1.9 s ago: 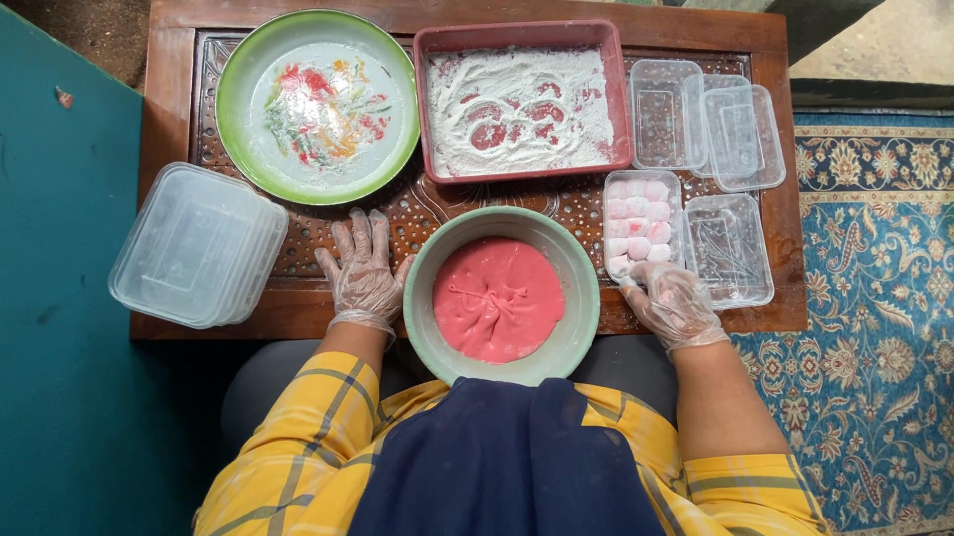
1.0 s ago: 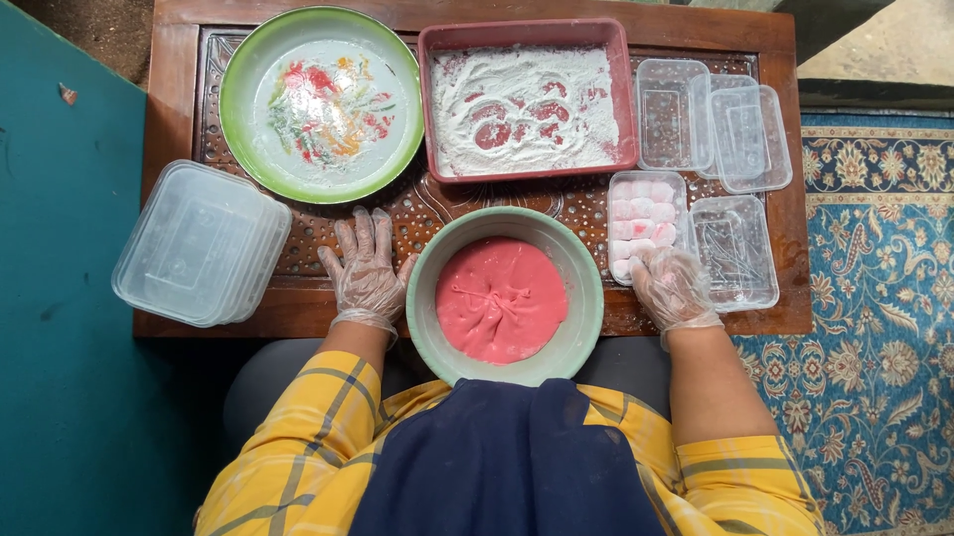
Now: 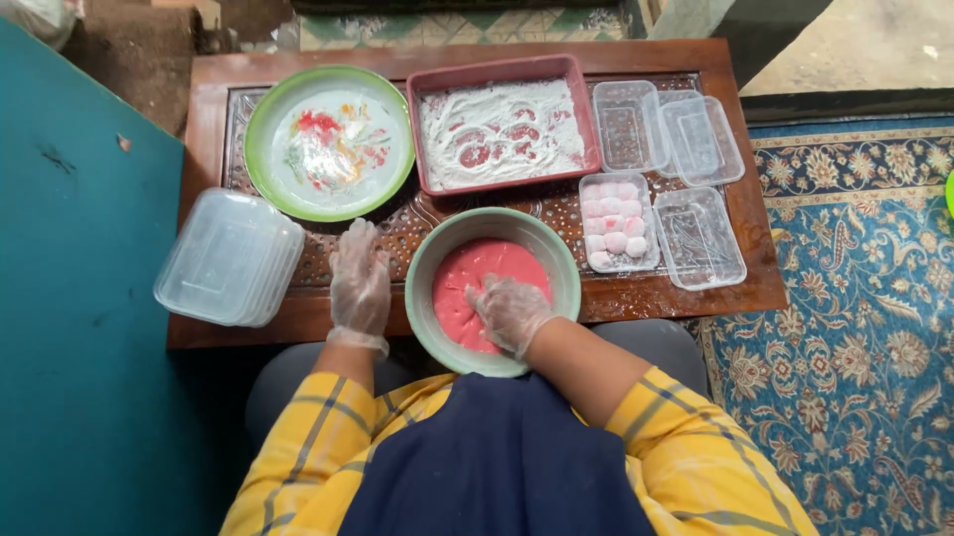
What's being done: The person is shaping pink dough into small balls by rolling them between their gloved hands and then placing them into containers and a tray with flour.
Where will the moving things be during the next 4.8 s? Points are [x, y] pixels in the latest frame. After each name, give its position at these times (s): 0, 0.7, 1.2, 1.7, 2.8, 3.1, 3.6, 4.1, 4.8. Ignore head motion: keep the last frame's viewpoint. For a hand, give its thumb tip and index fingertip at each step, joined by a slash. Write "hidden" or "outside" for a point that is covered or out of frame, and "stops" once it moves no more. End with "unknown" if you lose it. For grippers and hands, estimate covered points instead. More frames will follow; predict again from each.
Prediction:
small piece of pink dough: hidden hidden hidden [488, 295] [487, 319] [482, 308] [477, 311] [452, 328] [392, 308]
left hand: [388, 256]/[382, 229] [481, 323]/[464, 273] [483, 322]/[463, 273] [485, 320]/[465, 273] [504, 297]/[507, 291] [478, 290]/[483, 288] [472, 301]/[477, 292] [448, 320]/[453, 312] [388, 295]/[389, 297]
right hand: [479, 325]/[470, 294] [483, 292]/[481, 284] [469, 315]/[472, 304] [501, 282]/[483, 273] [476, 313]/[467, 318] [498, 305]/[505, 258] [476, 324]/[474, 311] [498, 350]/[473, 348] [469, 282]/[465, 273]

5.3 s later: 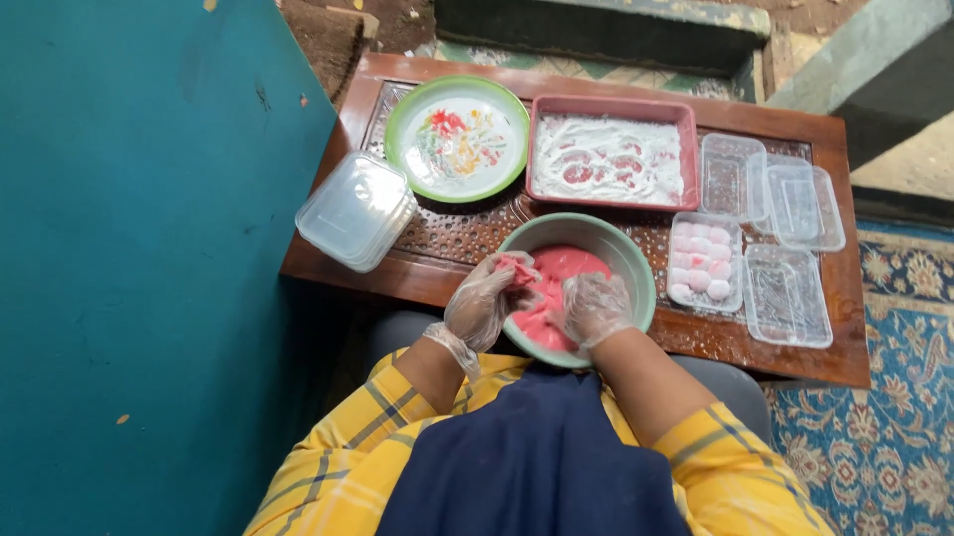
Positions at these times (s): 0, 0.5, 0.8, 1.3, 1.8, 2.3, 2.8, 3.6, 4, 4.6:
small piece of pink dough: [516, 272] [549, 279] [566, 287] [563, 282] [590, 283] [561, 299] [584, 300] [552, 299] [579, 319] [575, 308]
left hand: [517, 267]/[522, 262] [541, 271]/[554, 258] [556, 289]/[558, 258] [563, 282]/[562, 290] [536, 280]/[539, 283] [566, 292]/[562, 305] [547, 293]/[547, 294] [561, 298]/[561, 300] [567, 317]/[572, 327] [557, 297]/[569, 307]
right hand: [551, 318]/[568, 297] [555, 298]/[557, 255] [573, 285]/[567, 290] [553, 309]/[556, 263] [632, 283]/[633, 273] [544, 318]/[542, 272] [624, 307]/[624, 295] [595, 324]/[596, 261] [571, 330]/[568, 322] [575, 316]/[574, 287]

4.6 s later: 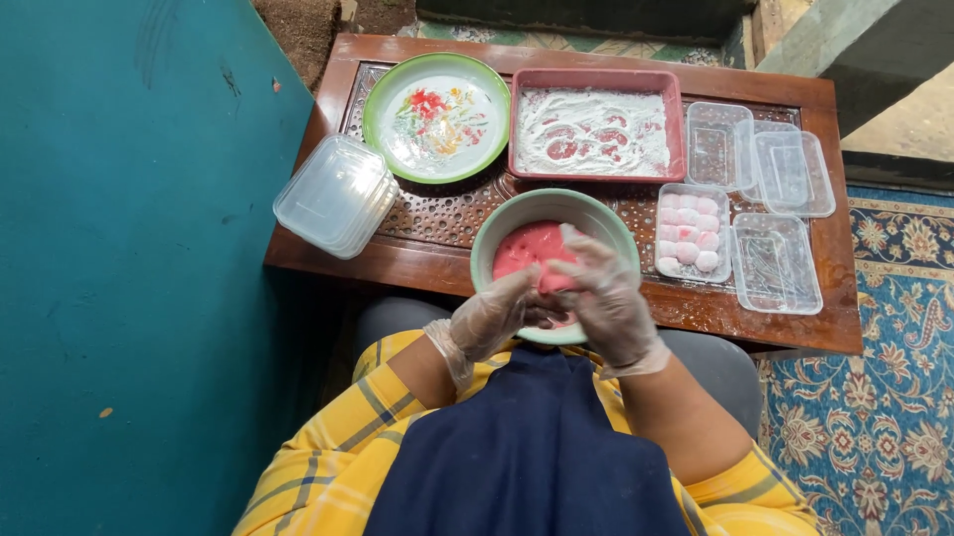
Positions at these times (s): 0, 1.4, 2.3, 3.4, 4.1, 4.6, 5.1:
small piece of pink dough: [553, 278] [531, 289] [572, 286] [554, 288] [534, 288] [545, 287] [567, 279]
left hand: [535, 269]/[549, 279] [540, 281]/[548, 288] [519, 281]/[522, 287] [519, 278]/[518, 291] [531, 283]/[535, 289] [542, 291]/[536, 297] [517, 282]/[532, 279]
right hand: [552, 287]/[551, 257] [527, 302]/[534, 247] [617, 287]/[627, 280] [591, 288]/[588, 285] [531, 309]/[544, 226] [558, 302]/[558, 286] [593, 280]/[601, 262]

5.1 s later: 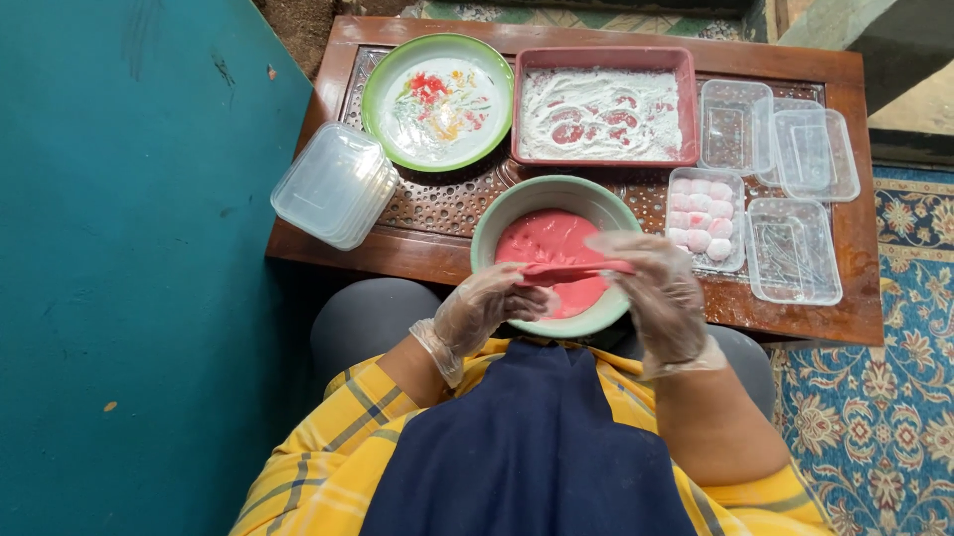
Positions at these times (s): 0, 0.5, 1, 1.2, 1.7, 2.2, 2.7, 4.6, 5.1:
small piece of pink dough: [569, 272] [539, 276] [567, 269] [571, 271] [541, 282] [568, 275] [528, 284] hidden hidden
left hand: [518, 276]/[533, 272] [534, 272]/[537, 278] [508, 264]/[510, 269] [515, 267]/[525, 270] [549, 283]/[547, 291] [509, 271]/[510, 269] [525, 265]/[535, 275] [487, 233]/[522, 194] [460, 211]/[548, 182]
right hand: [596, 273]/[605, 255] [547, 296]/[556, 235] [611, 278]/[615, 263] [599, 272]/[615, 242] [540, 306]/[553, 236] [616, 283]/[616, 269] [534, 310]/[541, 228] [474, 358]/[454, 280] [485, 352]/[468, 280]

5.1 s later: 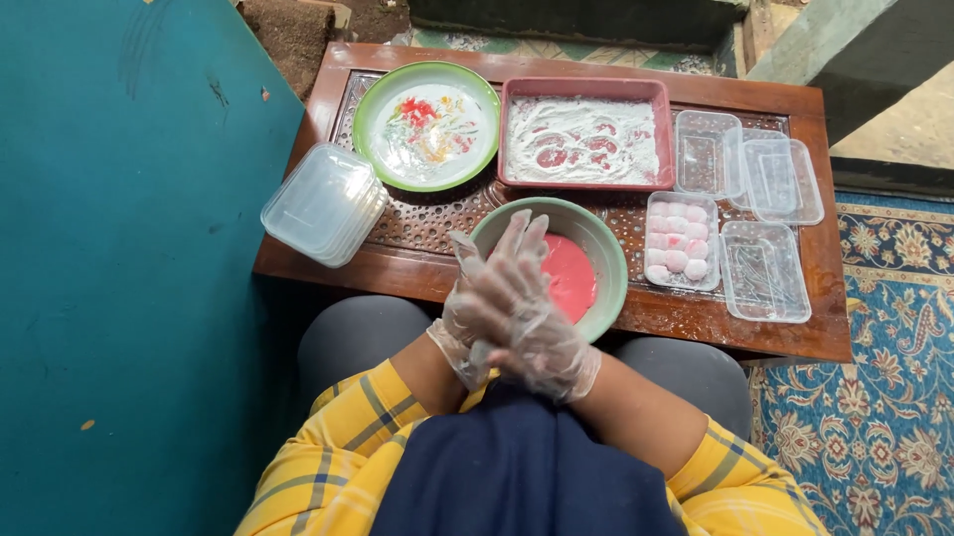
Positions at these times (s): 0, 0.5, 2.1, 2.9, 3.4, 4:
left hand: [448, 229]/[532, 203] [453, 228]/[536, 202] [492, 245]/[521, 264] [460, 304]/[481, 251] [524, 284]/[523, 207] [452, 233]/[506, 218]
right hand: [472, 366]/[455, 295] [470, 360]/[458, 297] [467, 339]/[450, 281] [499, 320]/[480, 253] [451, 348]/[432, 262] [454, 348]/[432, 285]

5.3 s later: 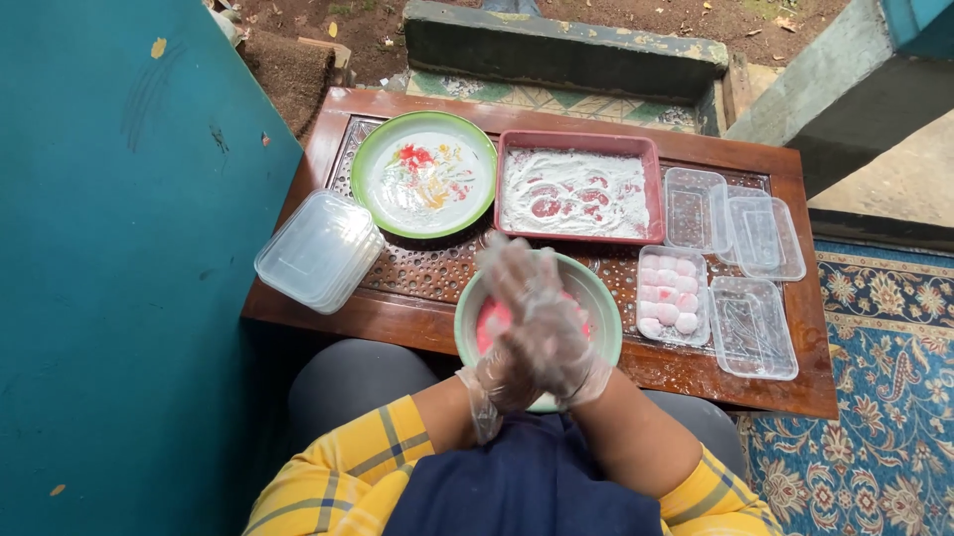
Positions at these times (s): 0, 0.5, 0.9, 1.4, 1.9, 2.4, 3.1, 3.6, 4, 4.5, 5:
small piece of pink dough: hidden [532, 329] [584, 209] [573, 218] [547, 207] [563, 194] [562, 212] [567, 210] [647, 208] [627, 213] [639, 218]
left hand: [520, 317]/[537, 258] [516, 267]/[495, 216] [463, 283]/[447, 261] [467, 296]/[447, 259] [469, 296]/[450, 259] [473, 294]/[453, 258] [474, 294]/[455, 260] [473, 294]/[453, 259] [471, 297]/[452, 258] [471, 294]/[453, 257] [473, 289]/[453, 254]
right hand: [566, 253]/[513, 239] [521, 304]/[512, 301] [591, 180]/[599, 183] [595, 219]/[589, 225] [532, 220]/[533, 200] [539, 208]/[555, 174] [544, 232]/[545, 209] [549, 228]/[543, 206] [643, 192]/[640, 183] [612, 216]/[627, 197] [640, 206]/[642, 199]

